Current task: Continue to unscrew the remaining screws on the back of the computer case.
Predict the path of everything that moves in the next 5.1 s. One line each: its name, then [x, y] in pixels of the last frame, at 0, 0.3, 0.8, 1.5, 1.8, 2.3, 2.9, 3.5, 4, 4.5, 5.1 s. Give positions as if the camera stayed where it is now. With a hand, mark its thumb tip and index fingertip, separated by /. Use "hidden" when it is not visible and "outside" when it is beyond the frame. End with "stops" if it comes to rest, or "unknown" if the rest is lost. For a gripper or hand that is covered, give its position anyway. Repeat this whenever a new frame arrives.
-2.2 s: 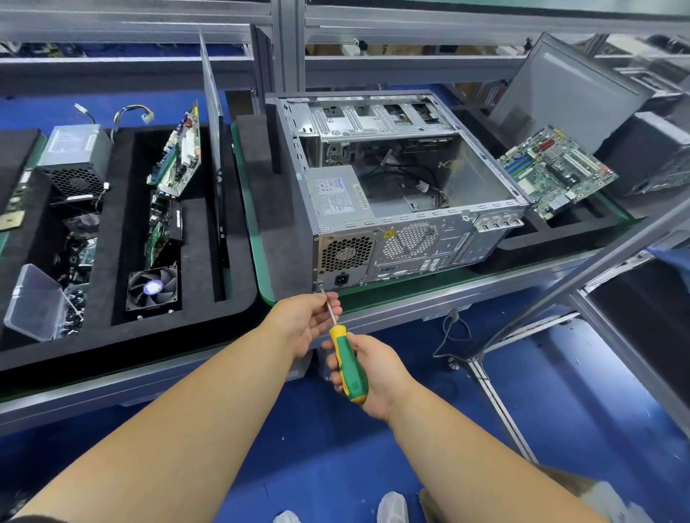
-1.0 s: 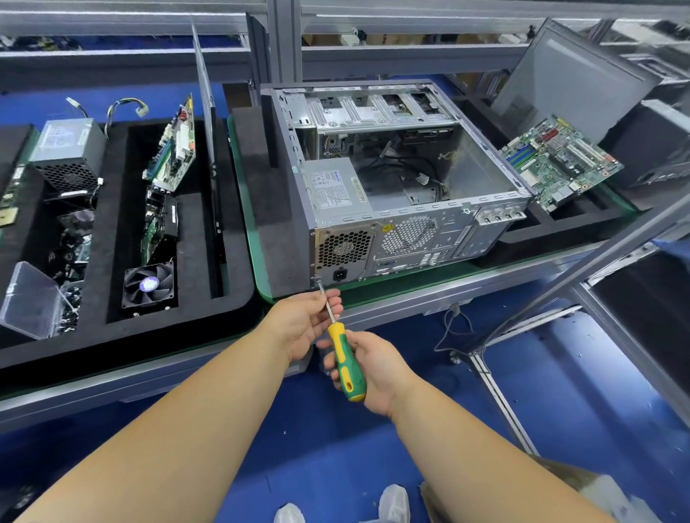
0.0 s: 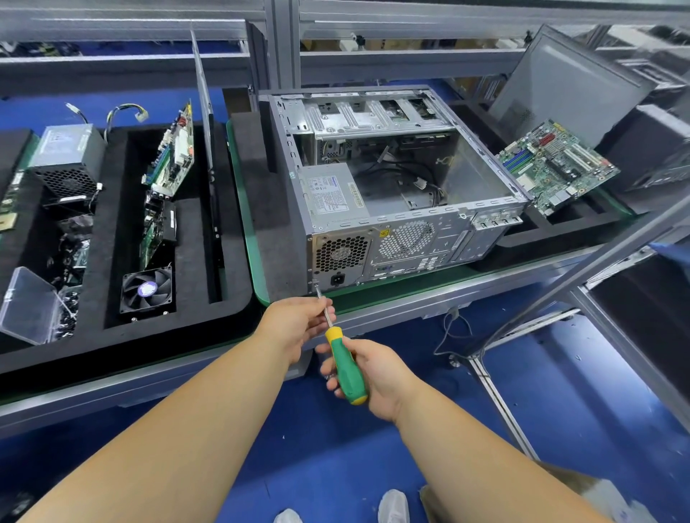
green and yellow screwdriver: [342, 352] [343, 351] [345, 350] [358, 359] [398, 320] [541, 275] [581, 210] [557, 216] [542, 254] [424, 332] [385, 348]
small silver screw: [316, 286] [316, 287] [317, 286] [327, 296] [369, 309] [502, 260] hidden hidden hidden hidden hidden
left hand: [324, 303]/[328, 304] [318, 296]/[330, 298] [319, 290]/[324, 291] [315, 295]/[319, 296] [364, 307]/[368, 314] [503, 261]/[509, 269] [571, 208]/[562, 216] [566, 225]/[573, 229] [501, 264]/[520, 273] [337, 329]/[348, 332] [352, 313]/[353, 305]
right hand: [339, 339]/[315, 354] [328, 343]/[323, 347] [325, 348]/[336, 338] [351, 360]/[346, 360] [373, 313]/[373, 309] [503, 262]/[504, 261] [558, 212]/[563, 208] [548, 213]/[546, 216] [536, 246]/[531, 248] [422, 321]/[409, 316] [381, 333]/[372, 346]

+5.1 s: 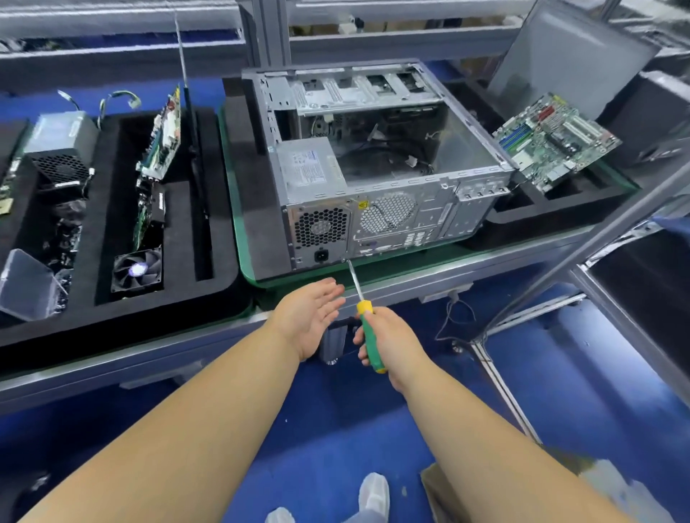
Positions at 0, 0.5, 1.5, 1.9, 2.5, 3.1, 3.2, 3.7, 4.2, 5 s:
left hand: [334, 287]/[337, 281] [341, 275]/[347, 267] [348, 271]/[346, 265] [348, 270]/[346, 264] [348, 269]/[350, 266] [356, 275]/[358, 277] [354, 275]/[358, 276] [353, 277]/[358, 277] [360, 272]/[353, 284] [358, 269]/[350, 284]
right hand: [363, 308]/[355, 321] [360, 306]/[351, 320] [358, 308]/[339, 325] [356, 306]/[341, 321] [359, 304]/[344, 319] [356, 302]/[345, 316] [357, 296]/[337, 317] [360, 310]/[340, 317] [360, 304]/[353, 317] [350, 311]/[355, 312]

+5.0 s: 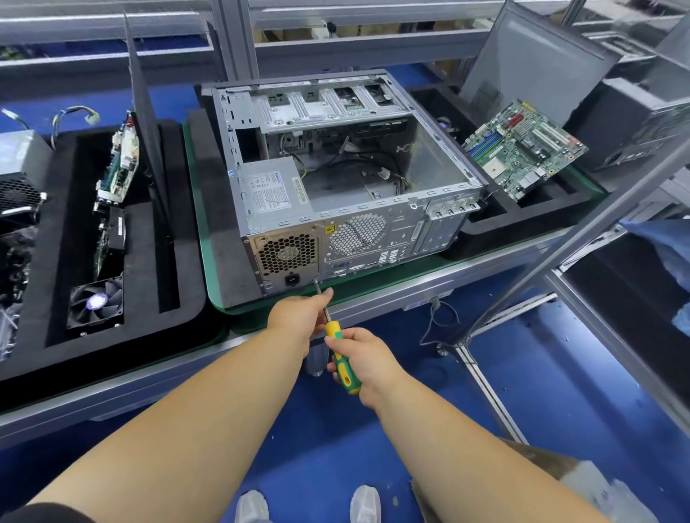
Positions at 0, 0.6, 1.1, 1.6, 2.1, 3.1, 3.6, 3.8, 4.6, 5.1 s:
right hand: [325, 337]/[330, 337] [330, 339]/[330, 341] [324, 342]/[335, 336] [332, 333]/[328, 345] [327, 331]/[333, 338] [329, 332]/[333, 338] [338, 330]/[323, 345] [331, 335]/[328, 340] [339, 332]/[322, 345] [328, 333]/[330, 338]

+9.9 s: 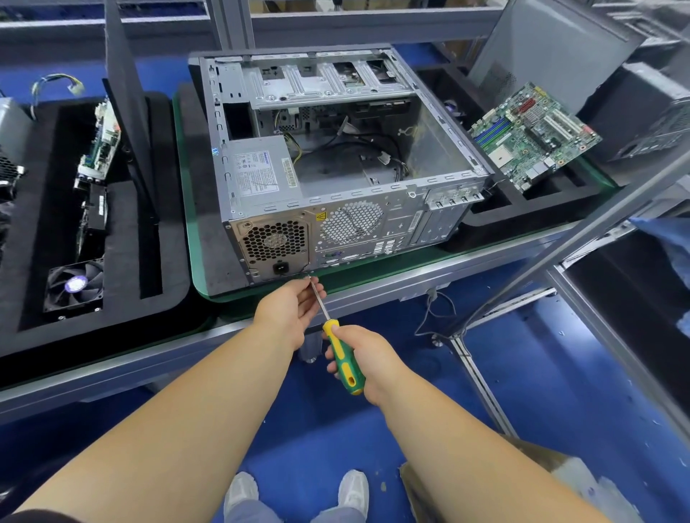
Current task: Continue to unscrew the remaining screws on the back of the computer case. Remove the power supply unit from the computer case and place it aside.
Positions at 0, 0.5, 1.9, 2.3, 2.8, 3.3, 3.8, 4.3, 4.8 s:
green and yellow screwdriver: [336, 341] [440, 313] [520, 153] [495, 103] [448, 83] [431, 78] [388, 38] [378, 35] [350, 68]
open metal computer case: [335, 162] [335, 162] [335, 162] [335, 162] [351, 160] [341, 151] [305, 106] [297, 92] [300, 85]
small silver screw: [312, 279] [395, 277] hidden hidden hidden hidden hidden hidden hidden
left hand: [308, 282]/[317, 281] [391, 279]/[400, 284] [435, 60]/[447, 70] [395, 77]/[411, 76] [249, 125]/[202, 110] [220, 132]/[231, 133] [194, 80]/[198, 85] [190, 67]/[189, 70] [201, 46]/[201, 31]
right hand: [332, 326]/[321, 338] [407, 312]/[419, 319] [501, 158]/[502, 158] [473, 103]/[476, 109] [424, 108]/[433, 101] [413, 104]/[436, 96] [374, 65]/[387, 62] [361, 40]/[377, 43] [341, 76]/[345, 71]

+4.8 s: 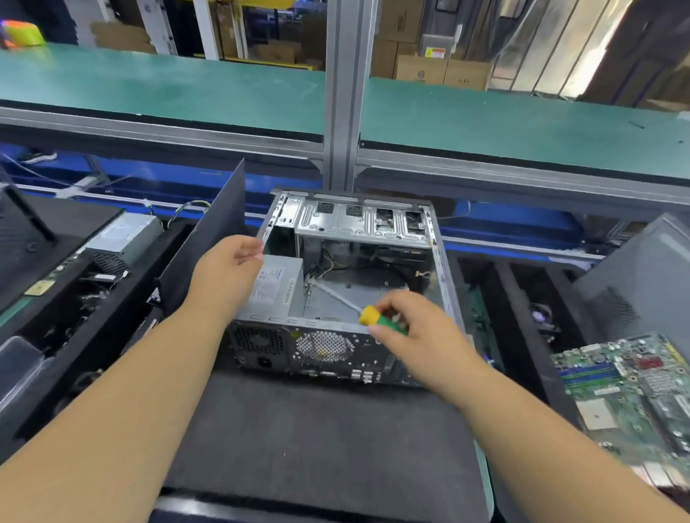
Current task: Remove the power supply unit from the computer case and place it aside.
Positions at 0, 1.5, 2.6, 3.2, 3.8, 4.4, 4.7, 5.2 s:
green and yellow screwdriver: [379, 320] [346, 409] stops
gray power supply unit: [270, 297] [255, 298] [269, 286] [269, 280] [266, 281] [267, 278] [273, 281] [276, 281]
left hand: [257, 255]/[264, 242] [254, 338]/[258, 294] [246, 331]/[264, 294] [274, 334]/[273, 278] [273, 320]/[272, 277] [272, 300]/[266, 284] [272, 300]/[275, 262] [274, 307]/[287, 264]
right hand: [367, 326]/[374, 320] [303, 313]/[298, 311] [270, 290]/[294, 251] [277, 279]/[288, 240] [262, 309]/[274, 247] [264, 285]/[277, 242] [282, 292]/[292, 246] [281, 284]/[290, 263]

